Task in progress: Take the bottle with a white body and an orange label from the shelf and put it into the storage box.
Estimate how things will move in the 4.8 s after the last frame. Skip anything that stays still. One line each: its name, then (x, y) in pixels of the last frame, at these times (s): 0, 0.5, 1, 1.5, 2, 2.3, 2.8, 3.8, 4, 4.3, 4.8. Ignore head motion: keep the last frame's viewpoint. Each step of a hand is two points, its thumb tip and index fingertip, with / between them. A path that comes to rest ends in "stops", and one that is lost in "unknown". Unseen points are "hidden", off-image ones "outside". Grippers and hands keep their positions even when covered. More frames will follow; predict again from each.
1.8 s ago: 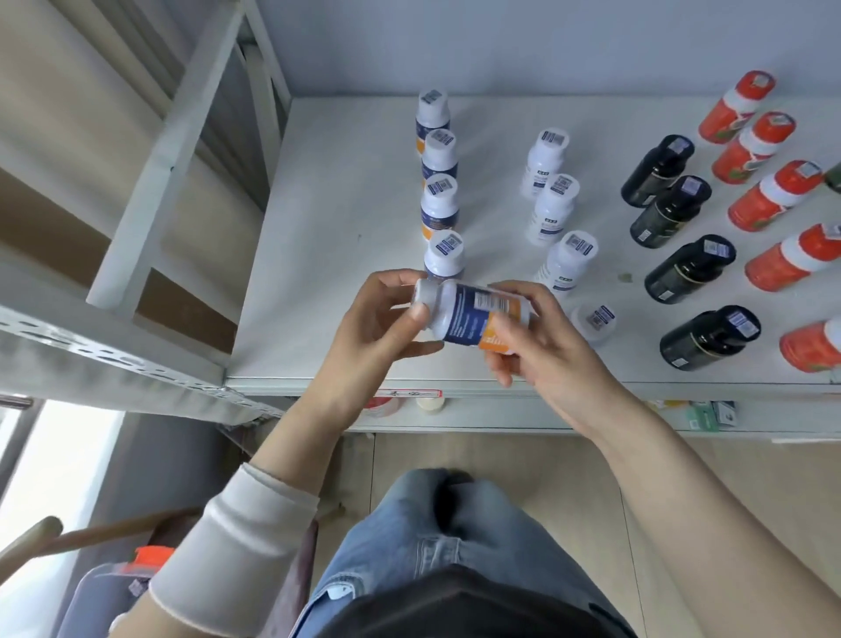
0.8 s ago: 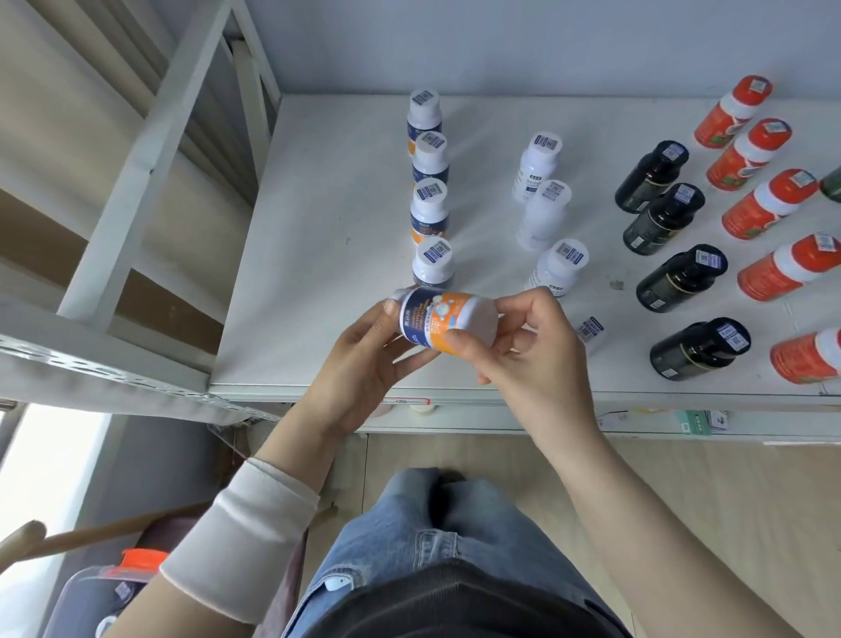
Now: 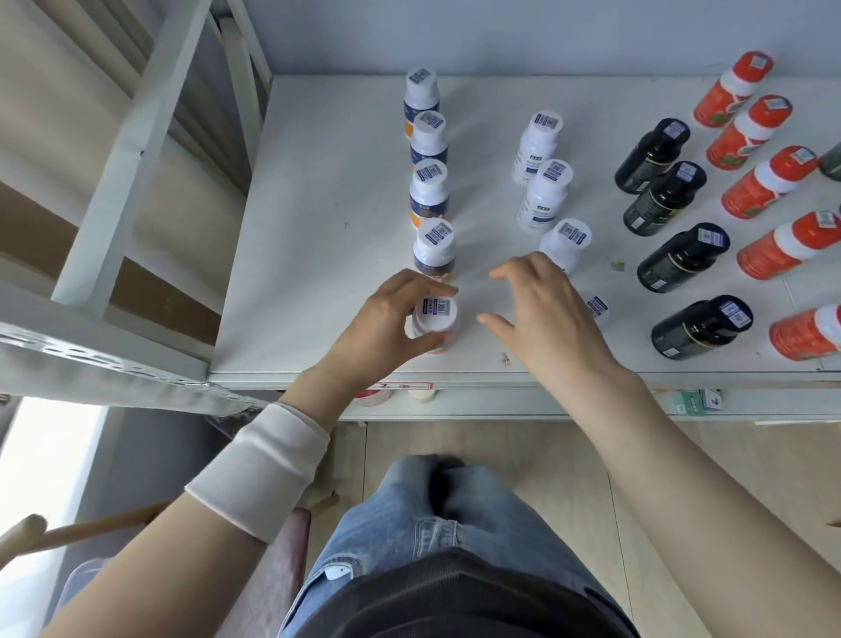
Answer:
white bottle with blue and orange label: (434, 253) (435, 246) (467, 207) (459, 205) (448, 201) (445, 203) (428, 251) stops
white bottle with blue and orange label: (428, 193) (428, 193) (428, 193) (428, 193) (428, 193) (428, 193) (428, 193) (448, 180) (445, 185) (449, 172) (444, 179)
left hand: (445, 336)/(452, 291) (452, 256)/(437, 205) (443, 197)/(436, 174) (440, 193)/(436, 170) (413, 179)/(427, 171) (430, 167)/(431, 148) (440, 261)/(449, 220) (432, 143)/(423, 122) (420, 115)/(419, 122) (427, 139)/(425, 99) (408, 139)/(419, 111)
right hand: (481, 307)/(493, 266) (487, 269)/(500, 230) (484, 205)/(480, 207) (470, 220)/(481, 199) (446, 212)/(492, 198) (438, 260)/(482, 222) (475, 233)/(487, 196) (484, 137)/(484, 136) (473, 168)/(472, 148) (478, 148)/(475, 143) (460, 191)/(479, 146)

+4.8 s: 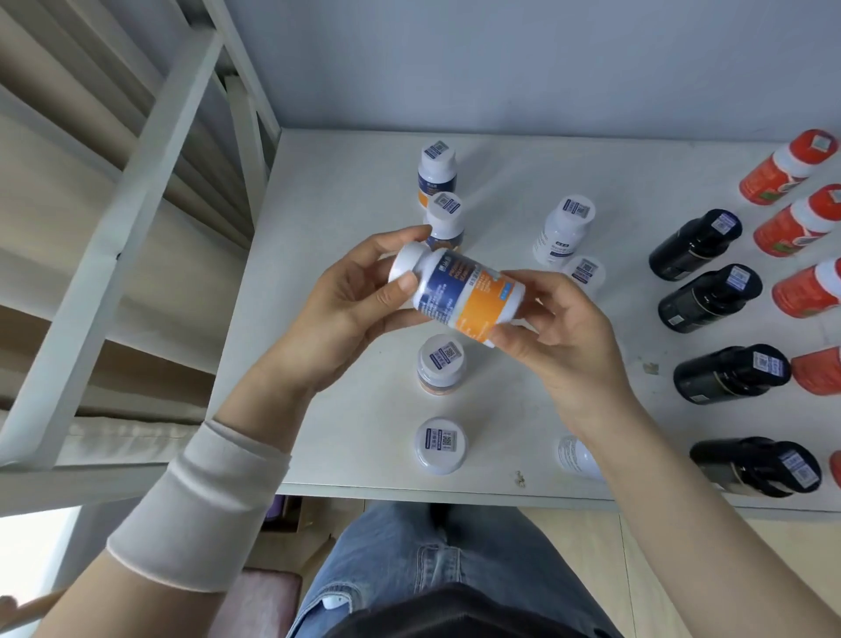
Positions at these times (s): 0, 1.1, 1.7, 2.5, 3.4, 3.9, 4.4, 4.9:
white bottle with blue and orange label: (459, 292) (442, 299) stops
white bottle with blue and orange label: (444, 221) (444, 221) (442, 223) (466, 225) (445, 224) (454, 221) (446, 243) (443, 253)
left hand: (417, 276)/(432, 231) (444, 306)/(459, 269) (454, 220)/(439, 189) (449, 217)/(446, 190) (403, 186)/(456, 217) (460, 209)/(454, 176) (454, 247)/(449, 206) (455, 180)/(429, 142)
right hand: (476, 344)/(501, 279) (486, 284)/(493, 238) (488, 247)/(500, 214) (492, 247)/(494, 218) (454, 251)/(487, 174) (463, 269)/(498, 233) (484, 240)/(499, 205) (487, 207)/(497, 181)

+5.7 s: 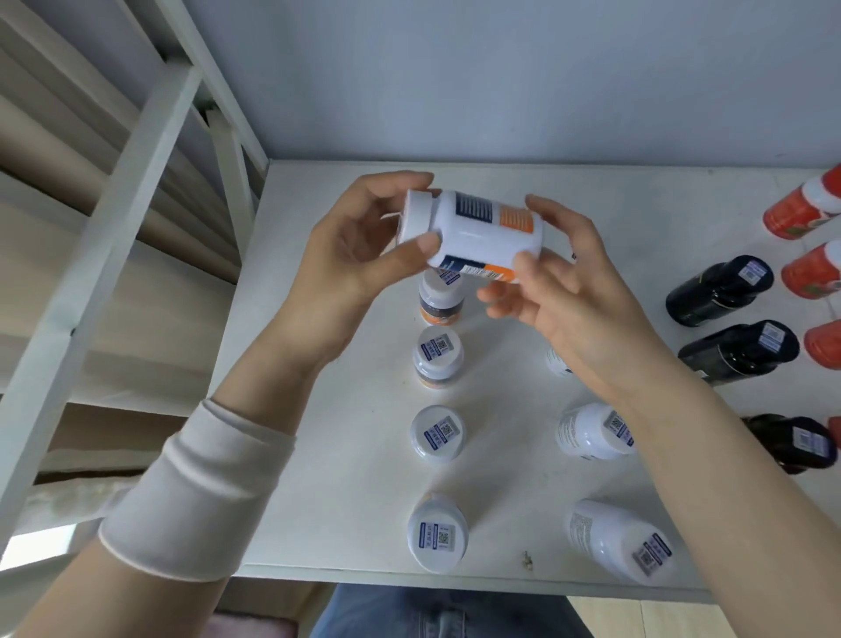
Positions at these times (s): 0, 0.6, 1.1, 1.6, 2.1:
white bottle with blue and orange label: (473, 234) (470, 327) (439, 284) (450, 211) (445, 229)
left hand: (437, 238)/(434, 189) (433, 287)/(428, 217) (419, 230)/(430, 199) (466, 214)/(465, 157) (454, 246)/(453, 204)
right hand: (501, 255)/(516, 207) (527, 330)/(520, 256) (446, 325)/(500, 287) (498, 264)/(521, 219) (503, 270)/(508, 228)

